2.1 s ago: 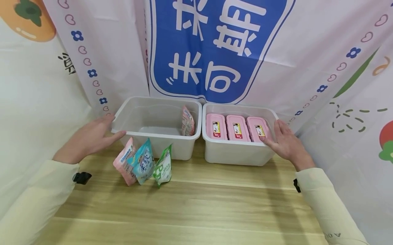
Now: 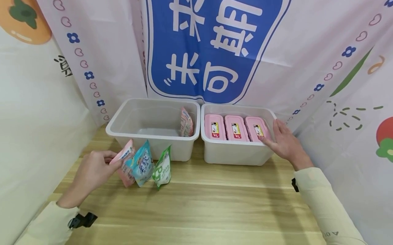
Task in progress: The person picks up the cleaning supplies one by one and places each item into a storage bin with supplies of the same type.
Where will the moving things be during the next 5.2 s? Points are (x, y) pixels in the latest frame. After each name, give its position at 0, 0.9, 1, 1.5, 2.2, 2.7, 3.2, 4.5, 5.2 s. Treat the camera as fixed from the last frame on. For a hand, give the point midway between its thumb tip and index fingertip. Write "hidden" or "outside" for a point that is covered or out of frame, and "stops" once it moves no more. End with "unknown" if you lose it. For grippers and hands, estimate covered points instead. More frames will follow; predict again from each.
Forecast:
pink detergent pouch: (125, 164) (124, 163) (124, 164) (122, 164) (118, 161) (114, 153) (105, 138) (118, 100) (130, 110)
left hand: (116, 159) (115, 155) (115, 155) (112, 156) (105, 152) (98, 145) (83, 127) (100, 86) (116, 98)

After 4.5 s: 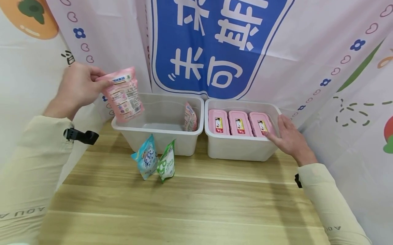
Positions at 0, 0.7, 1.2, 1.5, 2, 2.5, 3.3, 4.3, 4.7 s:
pink detergent pouch: (123, 95) (135, 105) (140, 112) (142, 114) (143, 117) (142, 118) (143, 119) (137, 121) (137, 121)
left hand: (106, 81) (121, 94) (127, 104) (130, 109) (132, 113) (132, 116) (133, 118) (122, 118) (125, 125)

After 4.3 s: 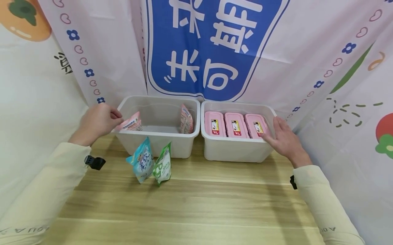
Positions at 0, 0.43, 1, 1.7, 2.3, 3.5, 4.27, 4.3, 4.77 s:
blue detergent pouch: (142, 161) (142, 161) (142, 161) (143, 161) (143, 161) (138, 158) (135, 150) (135, 149) (131, 144)
left hand: (117, 121) (120, 128) (128, 141) (137, 153) (136, 155) (130, 151) (123, 142) (123, 142) (120, 135)

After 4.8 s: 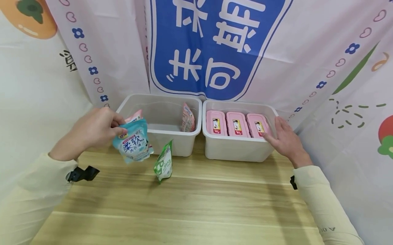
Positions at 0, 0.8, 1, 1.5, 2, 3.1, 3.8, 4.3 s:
blue detergent pouch: (133, 142) (132, 130) (133, 126) (138, 113) (143, 104) (150, 94) (155, 91) (153, 95)
left hand: (122, 132) (121, 119) (122, 113) (127, 98) (133, 88) (142, 80) (147, 77) (145, 83)

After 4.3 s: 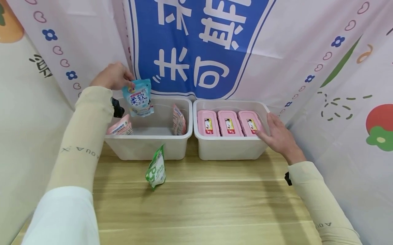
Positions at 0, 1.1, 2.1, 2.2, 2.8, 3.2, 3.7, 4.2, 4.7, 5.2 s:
blue detergent pouch: (139, 99) (138, 115) (137, 118) (136, 118) (126, 125) stops
left hand: (129, 86) (130, 105) (125, 108) (125, 107) (120, 101) (118, 102) (127, 125) (142, 151) (148, 165) (145, 171)

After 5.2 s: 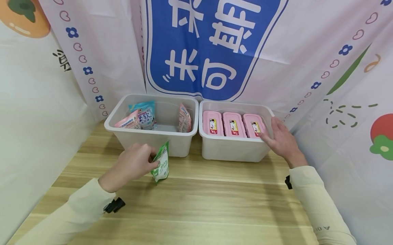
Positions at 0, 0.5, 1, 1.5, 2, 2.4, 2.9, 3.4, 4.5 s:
green and white detergent pouch: (161, 163) (159, 163) (156, 161) (153, 160) (152, 157) (152, 149) (152, 138) (152, 129) (153, 104)
left hand: (152, 163) (145, 163) (144, 157) (142, 150) (141, 145) (140, 138) (139, 124) (136, 114) (137, 86)

